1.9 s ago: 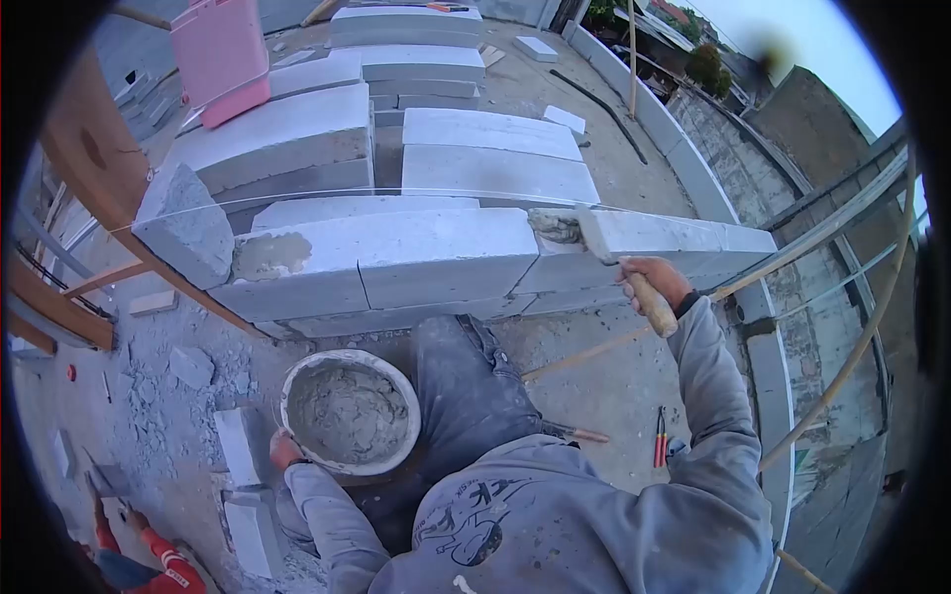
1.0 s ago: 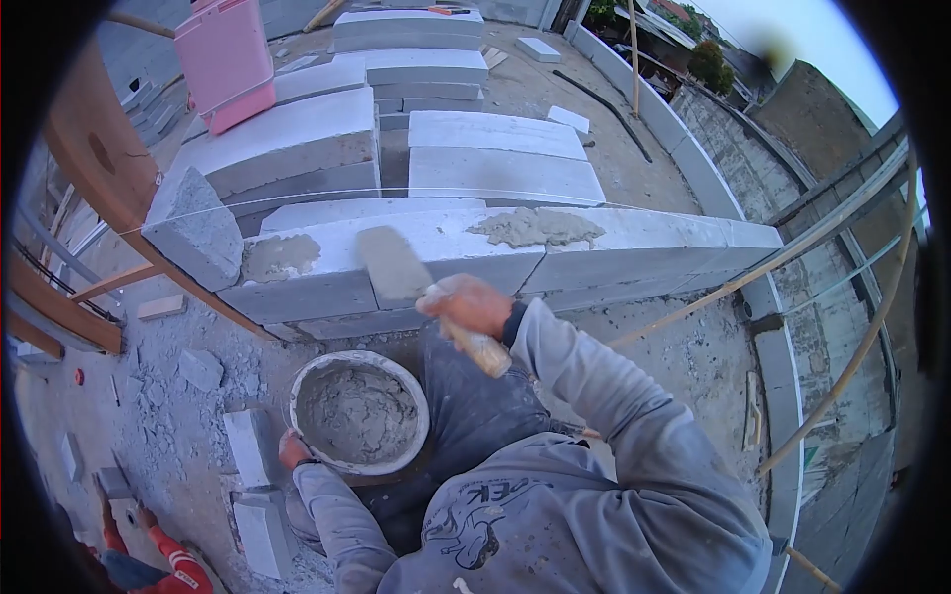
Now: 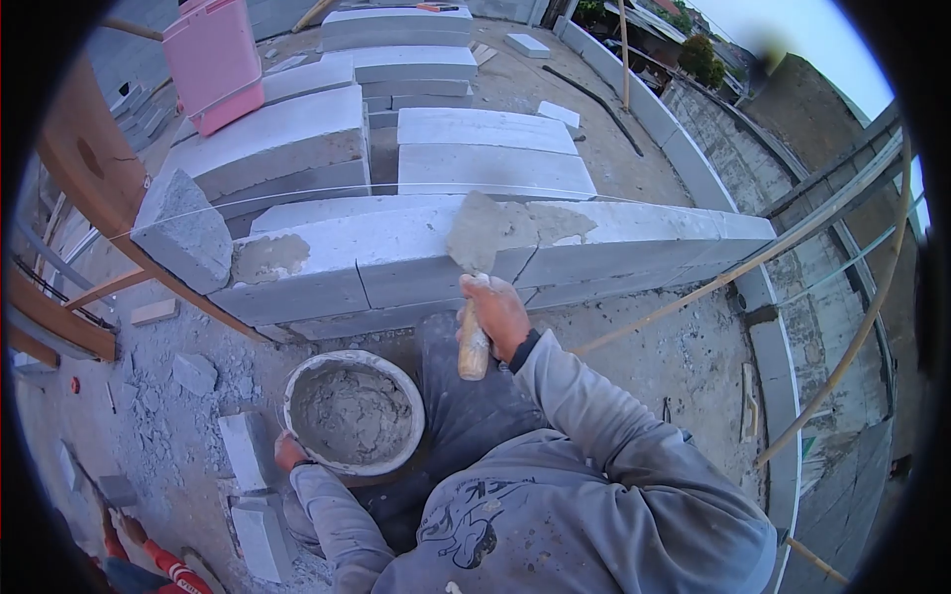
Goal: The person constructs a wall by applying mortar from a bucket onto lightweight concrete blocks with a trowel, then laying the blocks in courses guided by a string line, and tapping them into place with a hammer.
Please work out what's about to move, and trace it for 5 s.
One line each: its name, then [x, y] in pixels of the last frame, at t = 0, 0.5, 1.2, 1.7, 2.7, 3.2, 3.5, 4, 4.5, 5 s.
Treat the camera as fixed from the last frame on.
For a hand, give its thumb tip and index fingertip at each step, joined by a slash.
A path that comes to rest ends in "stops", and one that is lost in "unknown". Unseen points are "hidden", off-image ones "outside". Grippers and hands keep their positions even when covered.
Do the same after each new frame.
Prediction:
trowel with wooden handle: [474, 278] [431, 267] [367, 375] [330, 400] [375, 339] [432, 218] [489, 213] [337, 232] [351, 220] [307, 246]
left hand: [286, 431]/[287, 430] [284, 432]/[287, 430] [292, 428]/[293, 429] [298, 415]/[302, 415] [289, 428]/[291, 429] stops
right hand: [467, 275]/[466, 290] [422, 277]/[428, 292] [383, 388]/[383, 378] [361, 417]/[363, 411] [405, 356]/[411, 348] [470, 241]/[464, 226] [519, 246]/[516, 227] [377, 252]/[370, 235] [399, 240]/[387, 226] [325, 257]/[355, 251]

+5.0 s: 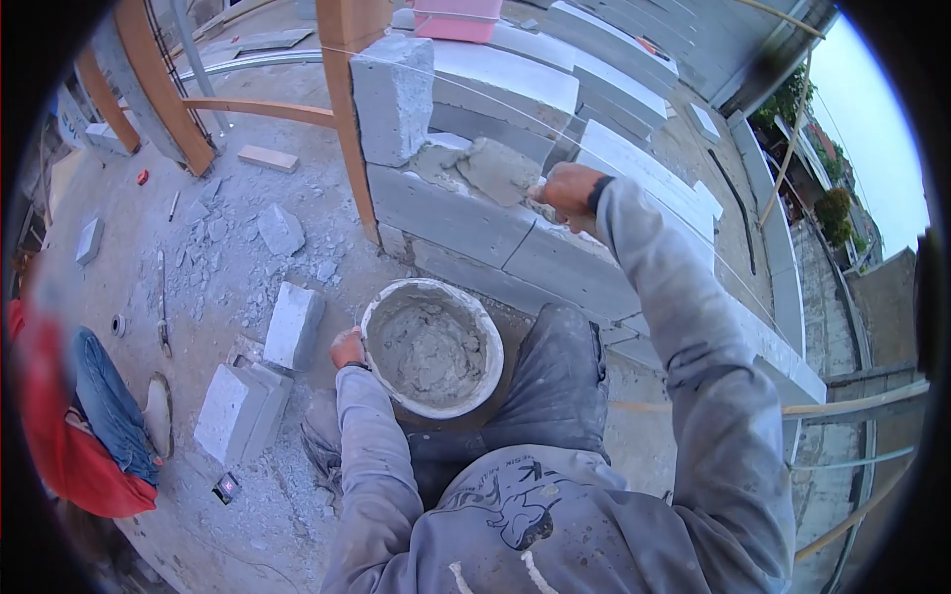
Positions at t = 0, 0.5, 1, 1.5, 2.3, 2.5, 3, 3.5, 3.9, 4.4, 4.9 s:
trowel with wooden handle: [520, 181] [656, 269] [705, 307] [740, 351] [560, 247] [544, 283] [520, 210] [466, 284] [466, 334] [468, 354] [463, 396]
right hand: [534, 201]/[557, 213] [663, 279]/[676, 301] [707, 317]/[709, 337] [743, 357]/[741, 374] [559, 256]/[564, 270] [544, 295]/[552, 303] [511, 266]/[526, 235] [470, 338]/[481, 313] [497, 330]/[497, 319] [484, 351]/[488, 349] [493, 405]/[490, 393]

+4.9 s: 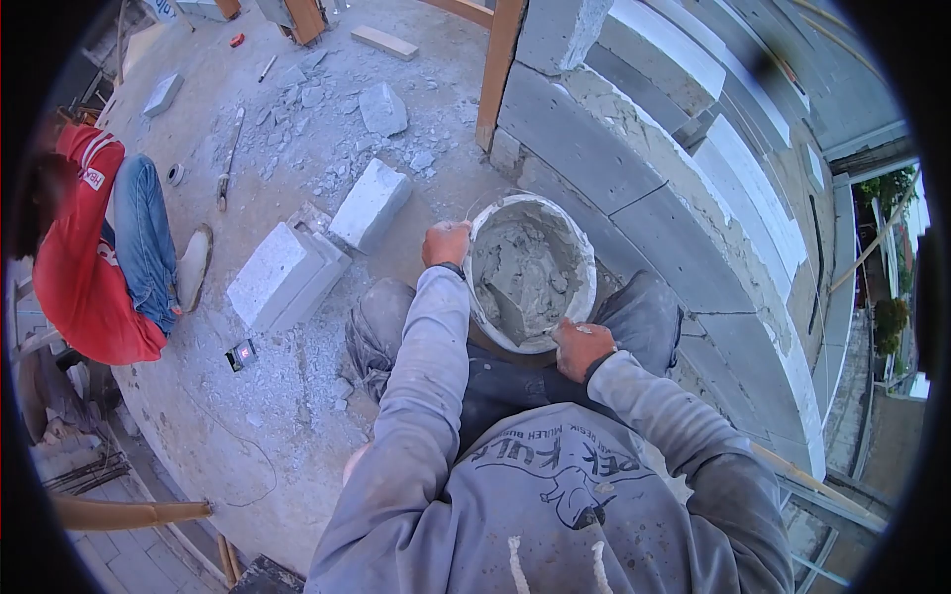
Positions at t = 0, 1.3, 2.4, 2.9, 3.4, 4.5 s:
trowel with wooden handle: [538, 328] [578, 99] [606, 103] [545, 158] [503, 176] [524, 310]
left hand: [465, 226]/[458, 230] [462, 2]/outside [423, 218]/[426, 219] [446, 221]/[445, 225] [452, 224]/[448, 226] [454, 221]/[445, 255]
right hand: [565, 348]/[566, 335] [563, 133]/[587, 127] [596, 125]/[628, 113] [543, 189]/[567, 176] [492, 217]/[514, 198] [533, 335]/[541, 321]

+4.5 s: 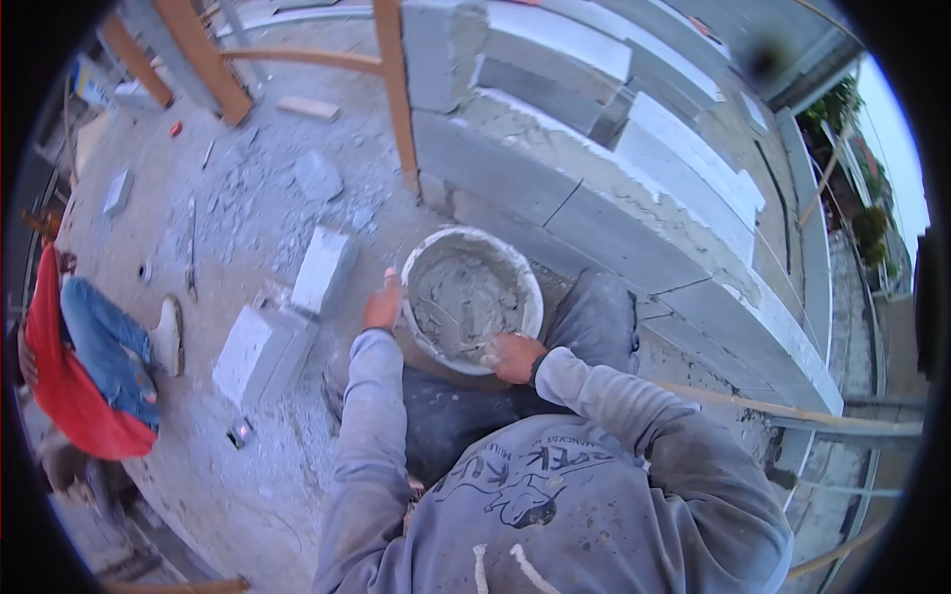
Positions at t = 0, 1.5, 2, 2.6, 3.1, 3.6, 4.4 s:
trowel with wooden handle: [475, 339] [421, 175] [407, 114] [429, 181] [394, 145] [634, 249] [709, 244]
right hand: [489, 359]/[495, 345] [428, 230]/[458, 193] [391, 131]/[429, 119] [426, 186]/[421, 194] [393, 142]/[395, 148] [643, 276]/[653, 255] [727, 281]/[732, 268]

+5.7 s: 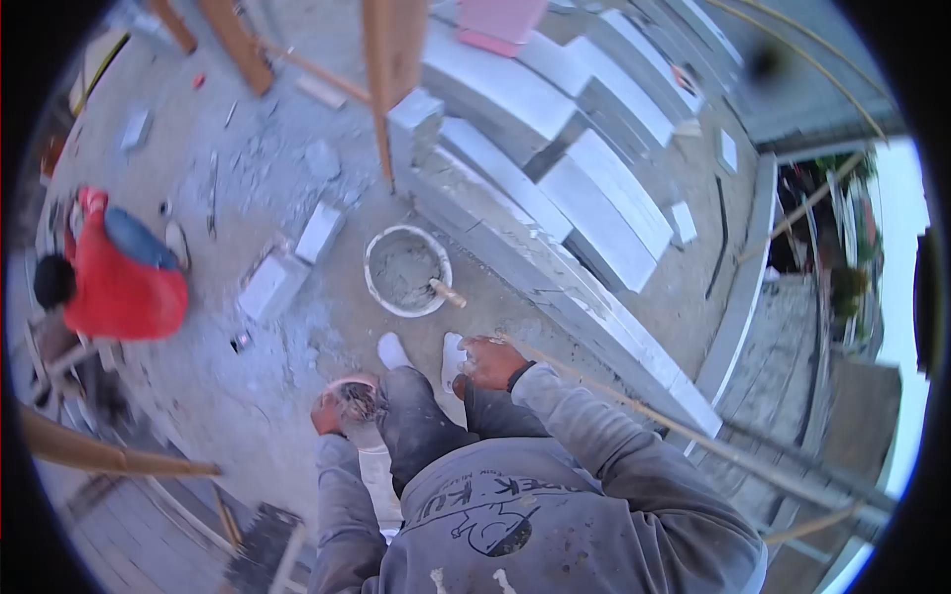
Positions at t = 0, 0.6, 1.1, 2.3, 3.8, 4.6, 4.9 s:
long lightweight concrete block: [505, 177] [505, 177] [505, 177] [496, 163] [534, 198] [508, 192] [504, 197]
left hand: [327, 390]/[330, 389] [382, 315]/[383, 326] [347, 399]/[345, 406] [429, 383]/[428, 393] [521, 238]/[519, 238] [499, 233]/[496, 234] [496, 239]/[495, 238]
right hand: [466, 366]/[470, 347] [612, 375]/[618, 360] [626, 253]/[644, 237] [503, 188]/[515, 160] [575, 232]/[584, 179] [552, 238]/[565, 185] [547, 238]/[561, 186]

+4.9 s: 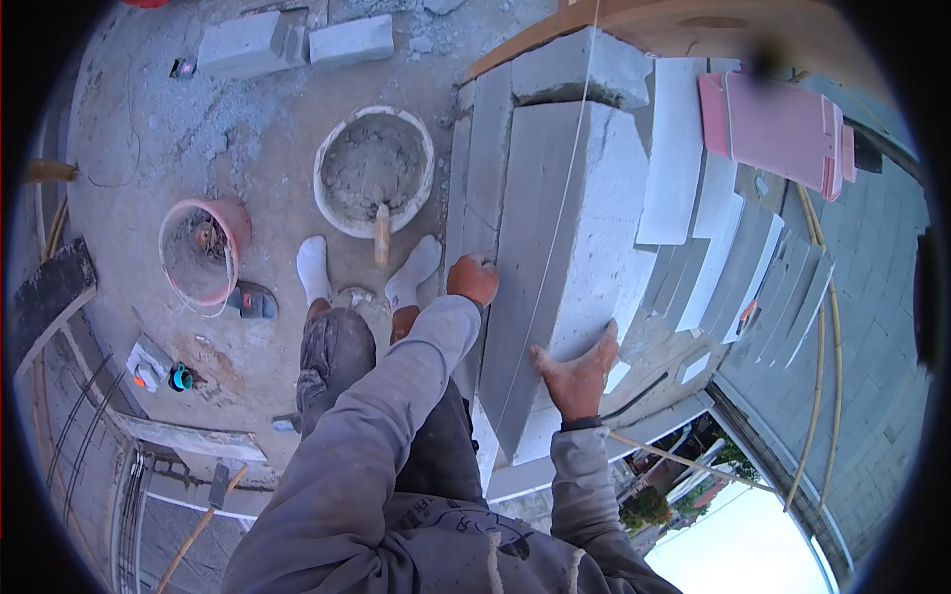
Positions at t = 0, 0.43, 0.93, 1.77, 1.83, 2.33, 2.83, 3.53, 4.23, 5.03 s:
long lightweight concrete block: [557, 260] [530, 254] [547, 261] [543, 313] [543, 307] [548, 305] [567, 312] [600, 329] [599, 351] [587, 326]
left hand: [490, 268]/[490, 261] [484, 285]/[489, 269] [496, 291]/[491, 270] [484, 303]/[483, 292] [483, 318]/[483, 309] [482, 373]/[479, 367] [488, 354]/[483, 351] [530, 364]/[498, 324] [547, 326]/[521, 295] [582, 94]/[555, 87]
right hand: [539, 354]/[616, 327] [532, 350]/[610, 323] [527, 350]/[608, 325] [539, 355]/[610, 329] [566, 366]/[615, 347] [568, 424]/[550, 417] [565, 408]/[572, 393] [554, 398]/[577, 394] [557, 403]/[574, 400] [558, 434]/[533, 435]

